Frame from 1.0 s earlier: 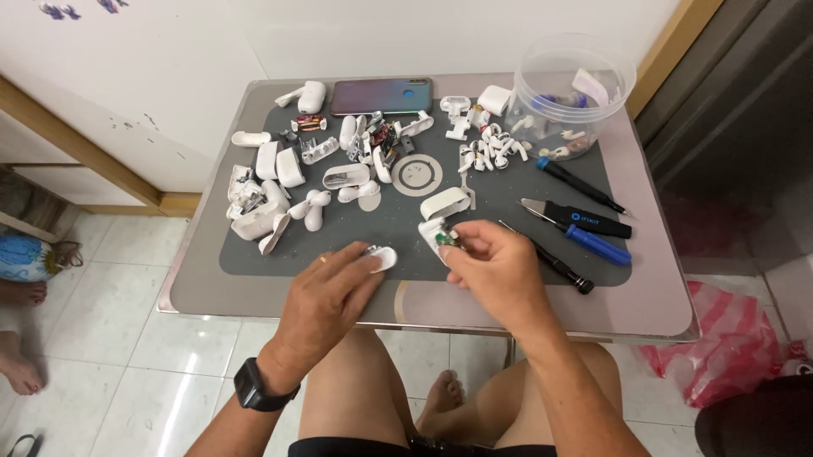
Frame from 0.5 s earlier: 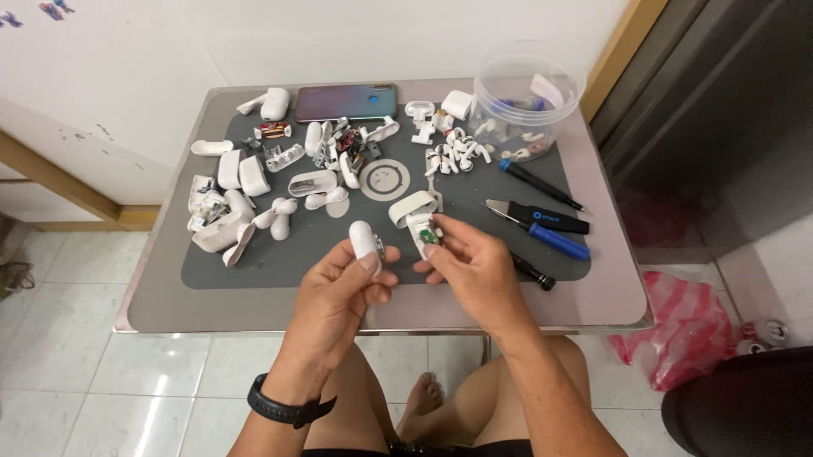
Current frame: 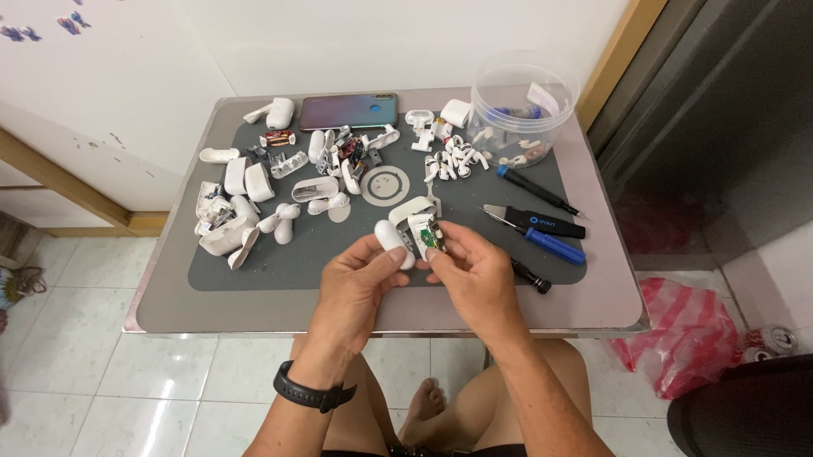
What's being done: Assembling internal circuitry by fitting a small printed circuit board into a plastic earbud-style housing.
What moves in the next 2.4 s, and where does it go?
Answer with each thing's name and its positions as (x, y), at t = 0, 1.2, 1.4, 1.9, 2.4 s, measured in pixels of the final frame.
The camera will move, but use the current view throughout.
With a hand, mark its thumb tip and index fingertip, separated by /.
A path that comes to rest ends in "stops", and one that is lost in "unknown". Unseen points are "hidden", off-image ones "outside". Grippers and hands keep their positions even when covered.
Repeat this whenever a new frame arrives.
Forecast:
white earbud case lid: (394, 244) (403, 247) (404, 245) (402, 248) (420, 257)
left hand: (403, 254)/(405, 241) (409, 258)/(403, 234) (410, 260)/(401, 232) (400, 263)/(393, 229) (406, 255)/(418, 243)
right hand: (429, 256)/(434, 223) (424, 256)/(429, 227) (427, 257)/(425, 229) (420, 271)/(415, 230) (439, 260)/(440, 219)

